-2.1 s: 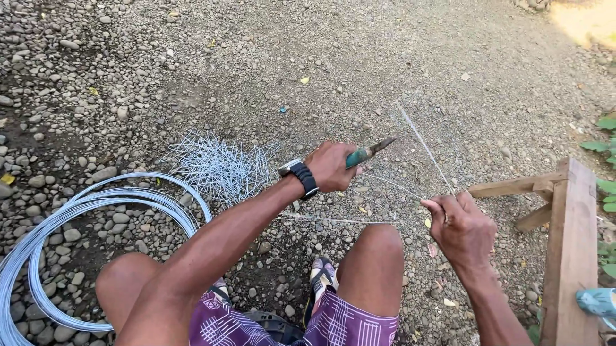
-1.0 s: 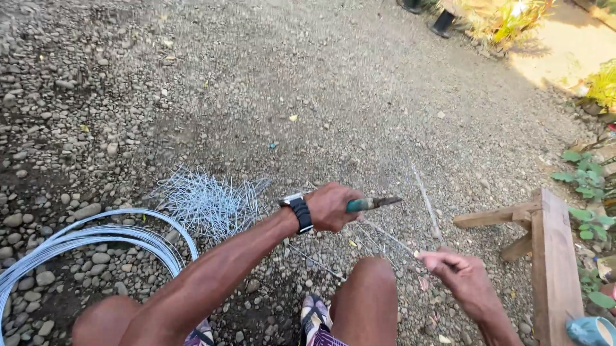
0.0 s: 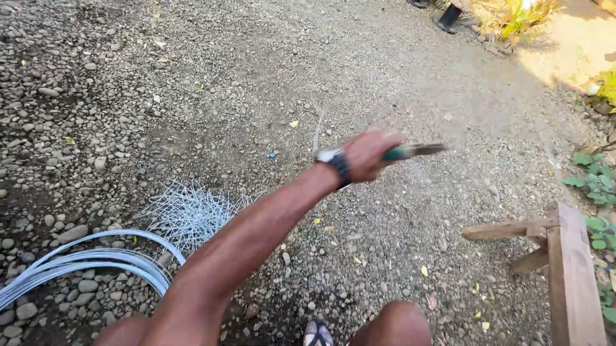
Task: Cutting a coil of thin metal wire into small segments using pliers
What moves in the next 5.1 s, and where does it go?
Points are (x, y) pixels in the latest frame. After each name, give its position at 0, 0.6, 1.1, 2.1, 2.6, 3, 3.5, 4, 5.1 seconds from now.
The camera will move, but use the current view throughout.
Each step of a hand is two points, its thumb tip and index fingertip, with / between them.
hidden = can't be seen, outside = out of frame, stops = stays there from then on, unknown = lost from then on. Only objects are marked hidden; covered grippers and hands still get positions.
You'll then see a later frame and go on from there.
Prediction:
green-handled cutting pliers: (408, 151) (214, 283) (144, 266) (259, 231) (246, 234) (234, 238) (281, 250) (261, 247) (255, 258)
loose loop of thin metal wire: (385, 163) (326, 197) (330, 212) (353, 194) (346, 200) (327, 184) (337, 167) (328, 193) (332, 199)
left hand: (395, 160)/(397, 149) (228, 278)/(230, 285) (144, 247)/(158, 245) (271, 212)/(274, 218) (255, 226)/(256, 228) (242, 229)/(248, 229) (289, 264)/(286, 273) (271, 265)/(266, 268) (264, 272)/(255, 272)
right hand: (564, 165)/(569, 144) (347, 218)/(343, 208) (361, 192)/(353, 188) (318, 252)/(305, 246) (307, 266)/(293, 260) (308, 261)/(306, 269) (321, 238)/(334, 217) (323, 232)/(318, 229) (305, 253)/(303, 259)

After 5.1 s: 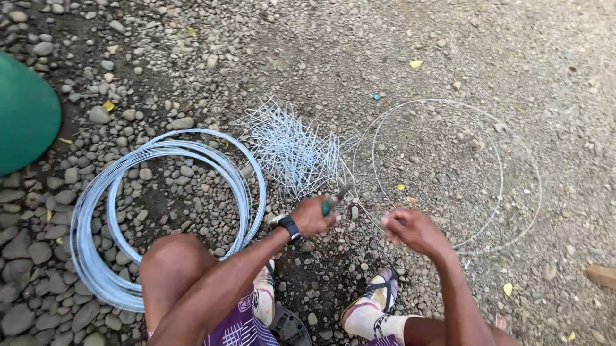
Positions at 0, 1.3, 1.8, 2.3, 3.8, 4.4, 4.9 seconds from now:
green-handled cutting pliers: (333, 201) (311, 180) (338, 196) (334, 196) (366, 218) (372, 219) (365, 220)
loose loop of thin metal wire: (446, 177) (451, 196) (440, 190) (441, 172) (445, 186) stops
left hand: (337, 218)/(328, 213) (321, 192)/(318, 193) (351, 194)/(353, 197) (348, 195)/(350, 200) (360, 234)/(354, 231) (363, 236)/(356, 232) (360, 238)/(350, 236)
right hand: (388, 222)/(383, 226) (397, 231)/(393, 228) (378, 231)/(375, 228) (388, 237)/(390, 234) (408, 210)/(407, 207) (395, 221)/(392, 222) (391, 222)/(388, 222)

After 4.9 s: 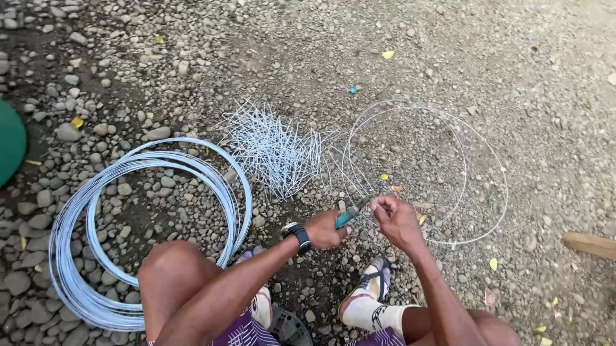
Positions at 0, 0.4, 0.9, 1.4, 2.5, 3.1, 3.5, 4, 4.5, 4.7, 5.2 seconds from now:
green-handled cutting pliers: (350, 212) (296, 197) (296, 183) (336, 200) (358, 165) (354, 204) (312, 159) (349, 189) (342, 189) (341, 191) (317, 187)
loose loop of thin metal wire: (424, 171) (417, 165) (419, 175) (415, 163) (422, 169) (441, 148) (428, 169) (411, 154) (402, 160) (406, 163) (396, 159)
left hand: (347, 231)/(338, 230) (289, 211)/(284, 206) (307, 196)/(307, 190) (352, 200)/(359, 200) (375, 160)/(382, 169) (367, 217)/(364, 218) (330, 159)/(330, 167) (342, 211)/(340, 213) (331, 214)/(333, 214) (335, 212)/(332, 214) (322, 203)/(321, 197)
right hand: (375, 210)/(372, 211) (383, 228)/(376, 229) (376, 206)/(372, 211) (410, 182)/(403, 184) (388, 199)/(383, 203) (407, 214)/(443, 184) (427, 194)/(425, 190) (381, 176)/(378, 173) (371, 177)/(368, 179) (367, 180)/(365, 181) (377, 195)/(382, 201)

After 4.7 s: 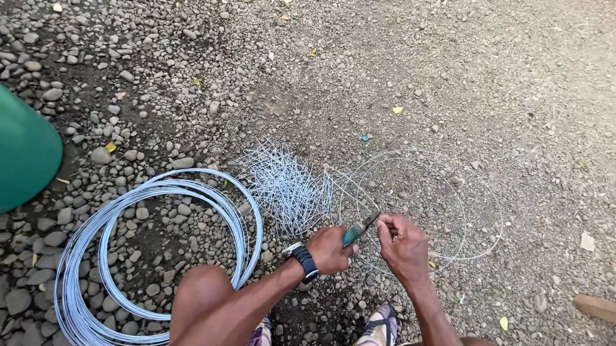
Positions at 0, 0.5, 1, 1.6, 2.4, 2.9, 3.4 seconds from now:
green-handled cutting pliers: (357, 231) (333, 226) (317, 221) (327, 206) (319, 202) (324, 210) (357, 205)
loose loop of thin metal wire: (420, 210) (410, 206) (430, 215) (437, 224) (445, 222) (438, 222) (442, 227)
left hand: (350, 251)/(347, 252) (336, 242)/(335, 237) (307, 235)/(307, 232) (322, 227)/(327, 216) (317, 223)/(316, 217) (334, 217)/(334, 215) (368, 219)/(380, 204)
right hand: (383, 223)/(381, 224) (391, 239)/(395, 245) (365, 250)/(367, 260) (382, 242)/(379, 255) (390, 251)/(387, 258) (412, 238)/(412, 237) (425, 229)/(423, 229)

